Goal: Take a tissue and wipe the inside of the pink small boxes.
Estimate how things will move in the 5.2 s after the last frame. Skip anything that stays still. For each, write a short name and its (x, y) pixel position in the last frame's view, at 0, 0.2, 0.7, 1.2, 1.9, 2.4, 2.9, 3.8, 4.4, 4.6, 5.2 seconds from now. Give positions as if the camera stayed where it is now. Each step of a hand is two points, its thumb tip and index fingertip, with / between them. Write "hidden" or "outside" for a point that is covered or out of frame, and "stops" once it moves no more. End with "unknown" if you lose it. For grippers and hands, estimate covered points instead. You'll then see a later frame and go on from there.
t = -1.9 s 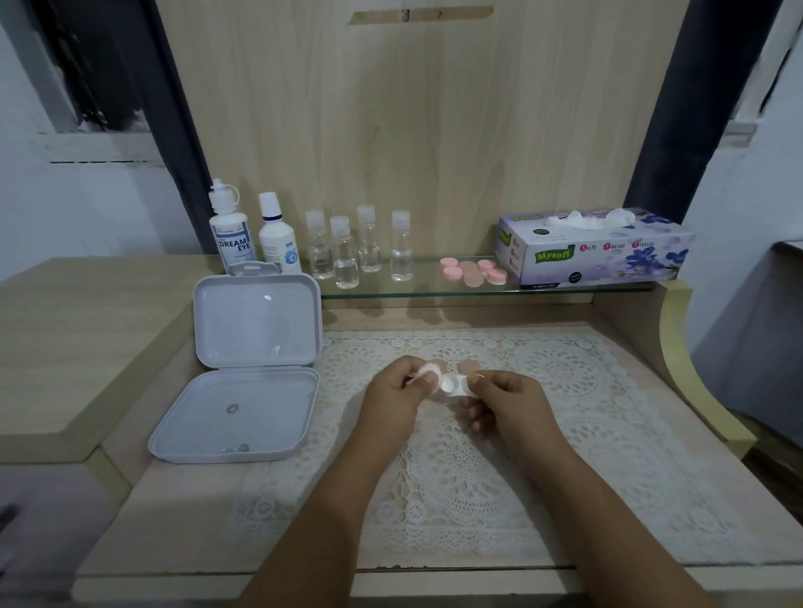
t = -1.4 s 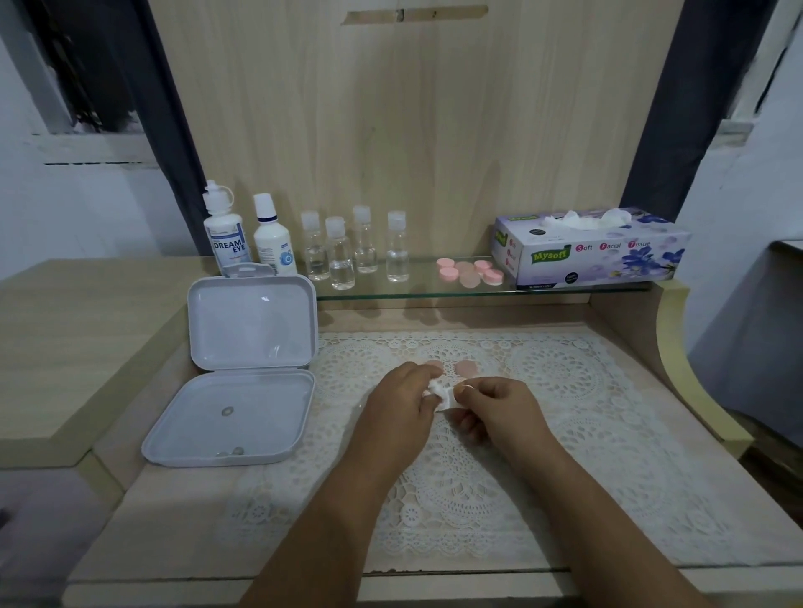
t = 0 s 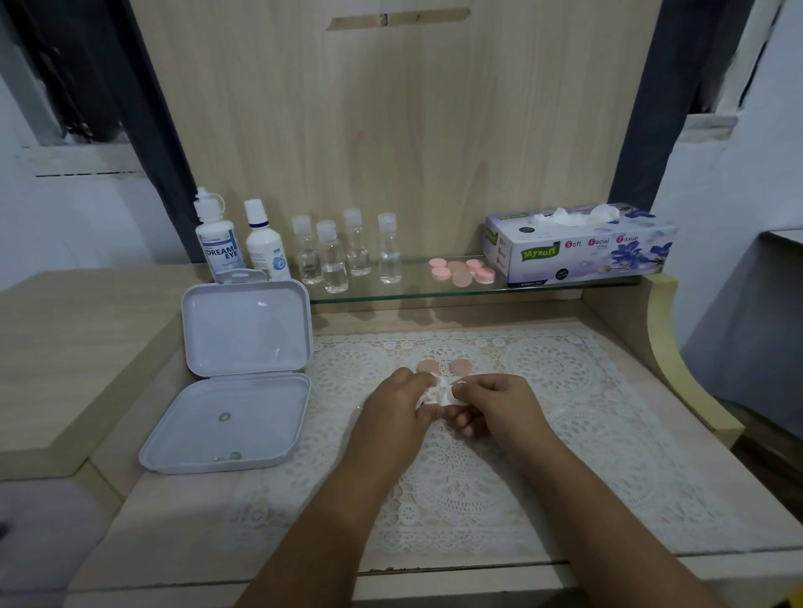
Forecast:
crumpled white tissue: (437, 395) (441, 397) (424, 380) (436, 394) (415, 372) (439, 379) (425, 385) (437, 379) (410, 368) (416, 374) (415, 375)
white two-well contact lens case: (454, 391) (455, 391) (451, 389) (453, 390) (448, 383) (454, 385) (451, 390) (442, 394) (435, 397) (436, 387) (443, 374)
left hand: (440, 395)/(439, 371) (438, 397)/(441, 379) (434, 383)/(433, 376) (433, 394)/(444, 391) (414, 377)/(419, 363) (425, 390)/(438, 377) (437, 384)/(437, 384) (432, 396)/(451, 378) (405, 369)/(404, 390) (411, 368)/(407, 400) (421, 366)/(432, 397)
right hand: (454, 392)/(447, 400) (453, 390)/(445, 400) (454, 385)/(441, 392) (450, 389)/(447, 403) (457, 380)/(445, 382) (456, 384)/(444, 390) (454, 385)/(444, 393) (456, 405)/(439, 399) (437, 402)/(435, 385) (445, 390)/(430, 373) (445, 381)/(440, 359)

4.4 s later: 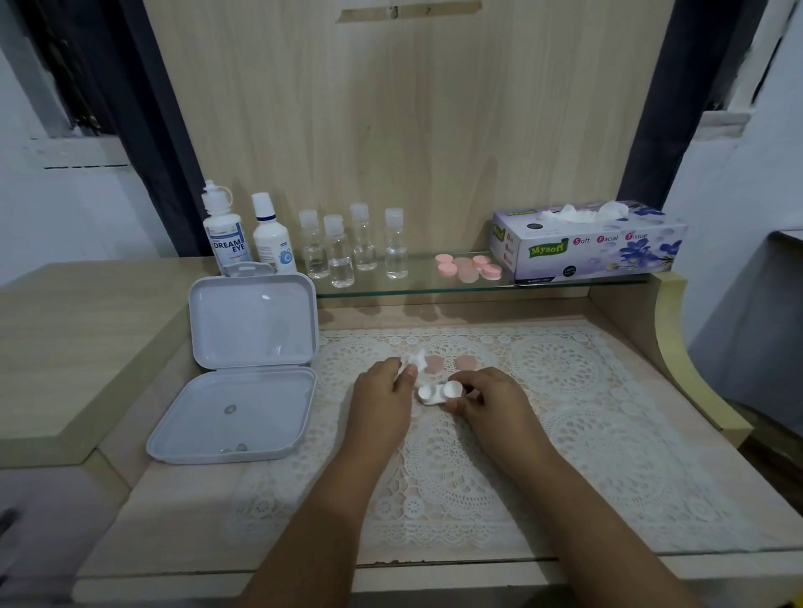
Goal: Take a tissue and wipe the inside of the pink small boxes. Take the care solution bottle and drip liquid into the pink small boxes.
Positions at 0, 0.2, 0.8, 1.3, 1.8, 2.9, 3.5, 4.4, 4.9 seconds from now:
crumpled white tissue: (415, 364) (421, 369) (421, 370) (410, 371) (401, 378) (347, 432) (99, 597) hidden hidden
white two-well contact lens case: (440, 392) (441, 383) (449, 370) (446, 390) stops
left hand: (411, 365)/(410, 385) (416, 363)/(413, 395) (428, 361)/(438, 392) (390, 366)/(399, 385) (383, 388)/(414, 368) (350, 440)/(346, 429) (91, 579)/(93, 585) outside (133, 533)/(145, 553)
right hand: (443, 398)/(441, 381) (451, 386)/(436, 368) (451, 377)/(446, 355) (454, 379)/(453, 367) (462, 388)/(462, 369) (366, 428)/(360, 423) (117, 553)/(111, 579) outside (151, 541)/(97, 560)

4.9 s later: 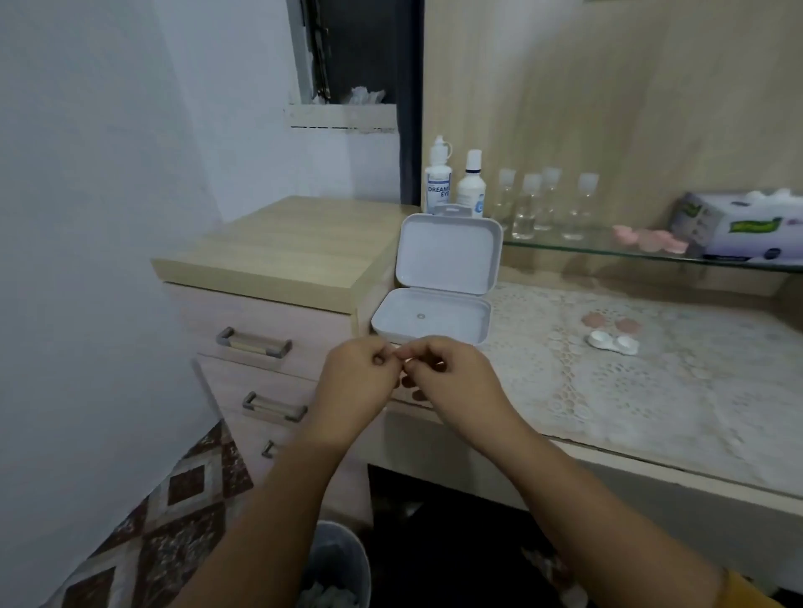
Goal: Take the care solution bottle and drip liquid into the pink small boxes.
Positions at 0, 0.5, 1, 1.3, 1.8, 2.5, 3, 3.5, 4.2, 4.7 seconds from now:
white solution bottle with blue neck ring: (470, 194) (470, 194) (470, 194) (473, 198) (478, 203) (560, 273) (564, 308) (559, 300) stops
white solution bottle cap: (473, 159) (473, 159) (473, 159) (476, 157) (481, 155) (571, 220) (575, 258) (568, 259) (577, 260) (575, 257)
left hand: (393, 360)/(400, 374) (553, 330)/(562, 344) (540, 253)/(549, 253) (488, 157)/(489, 137) (472, 156)/(482, 147) (576, 226)/(577, 192) (586, 279)/(566, 257) (584, 300)/(565, 285) stops
right hand: (411, 363)/(392, 358) (595, 341)/(579, 335) (597, 274)/(582, 274) (589, 225)/(573, 224) (601, 246)/(583, 245) (620, 251)/(603, 249) (578, 237)/(577, 251) (557, 258)/(570, 265) (563, 228)/(556, 254) (558, 241)/(574, 248)

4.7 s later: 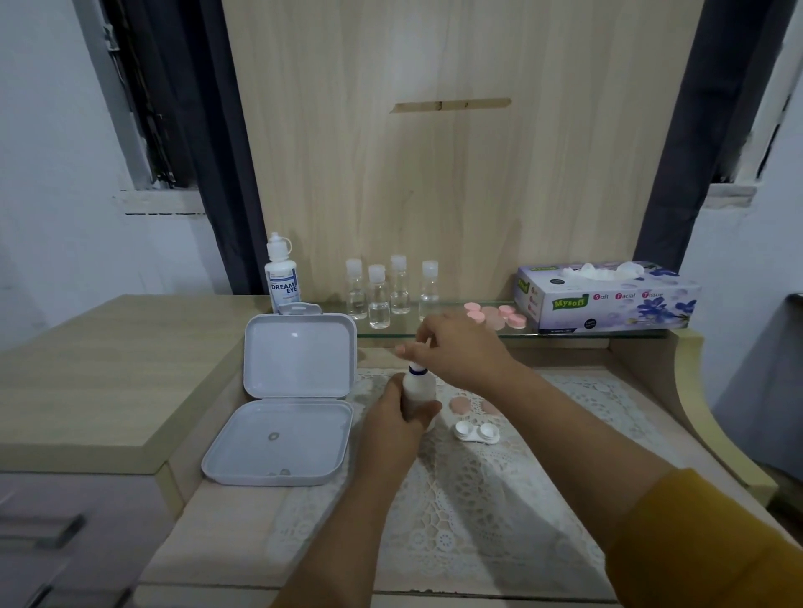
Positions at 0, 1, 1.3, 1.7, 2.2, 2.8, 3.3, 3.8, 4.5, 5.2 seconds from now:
white two-well contact lens case: (476, 431) (476, 431) (476, 431) (476, 432) (489, 416) (483, 426) stops
white solution bottle with blue neck ring: (419, 391) (414, 390) (414, 390) (419, 390) (420, 399) (425, 401) stops
white solution bottle cap: (418, 356) (437, 395) (440, 403) (440, 403) (440, 403) hidden hidden hidden hidden hidden
left hand: (438, 399)/(420, 379) (439, 401)/(415, 379) (439, 401)/(412, 379) (439, 409)/(417, 372) (418, 419)/(417, 376) (405, 421)/(420, 382) (402, 424)/(424, 384) (407, 426)/(430, 386) (406, 426)/(425, 386) (401, 423)/(423, 384)
right hand: (397, 342)/(419, 342) (442, 400)/(431, 382) (488, 388)/(483, 385) (468, 443)/(482, 420) (490, 421)/(488, 413) (482, 430)/(483, 424) stops

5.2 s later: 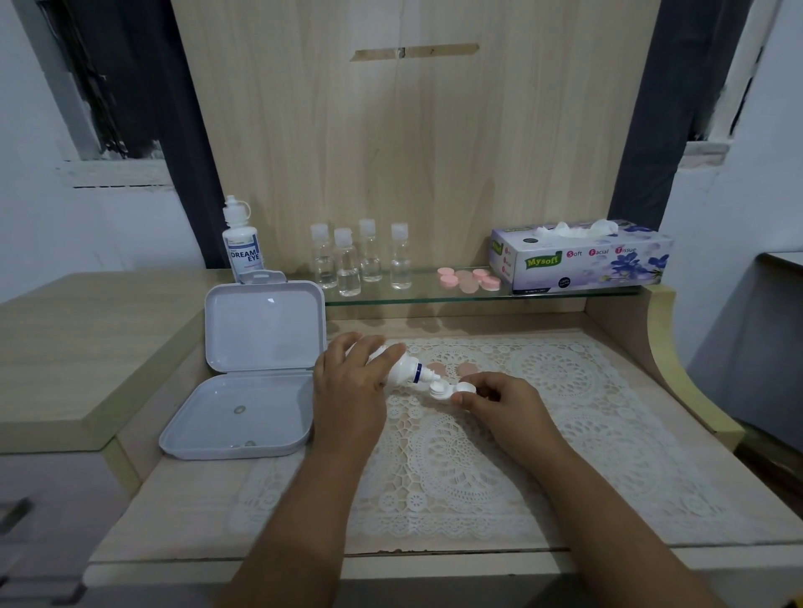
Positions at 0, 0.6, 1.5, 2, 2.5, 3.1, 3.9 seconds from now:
white solution bottle with blue neck ring: (400, 367) (400, 368) (401, 367) (399, 365) (400, 367) (420, 367) (423, 369)
left hand: (373, 390)/(394, 349) (375, 390)/(394, 349) (377, 387)/(396, 347) (373, 382)/(393, 344) (387, 389)/(394, 345) (390, 384)/(415, 345) (393, 382)/(420, 347)

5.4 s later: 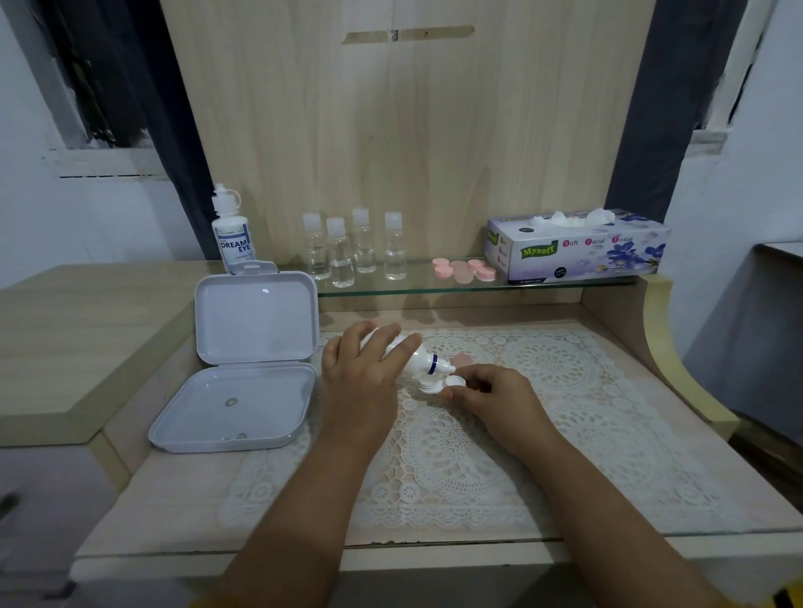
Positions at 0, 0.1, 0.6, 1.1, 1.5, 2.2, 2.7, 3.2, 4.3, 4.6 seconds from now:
white solution bottle with blue neck ring: (417, 359) (418, 360) (418, 358) (419, 362) (410, 359) (384, 349) (384, 352) (384, 353) (388, 353) (391, 353)
white solution bottle cap: hidden hidden hidden hidden hidden (406, 361) (406, 361) (406, 361) (427, 330) (421, 338)
left hand: (384, 371)/(410, 335) (385, 370)/(413, 336) (383, 373)/(413, 336) (387, 373)/(414, 338) (393, 380)/(401, 338) (396, 361)/(375, 324) (396, 367)/(376, 328) (390, 368)/(370, 324) (383, 371)/(372, 325) (388, 371)/(377, 324)
right hand: (444, 388)/(441, 379) (443, 388)/(441, 377) (444, 389)/(441, 378) (441, 389)/(441, 381) (444, 386)/(445, 378) (444, 388)/(453, 376) (447, 385)/(453, 376) (485, 352)/(479, 358) (439, 333)/(428, 318) (432, 315)/(433, 347)

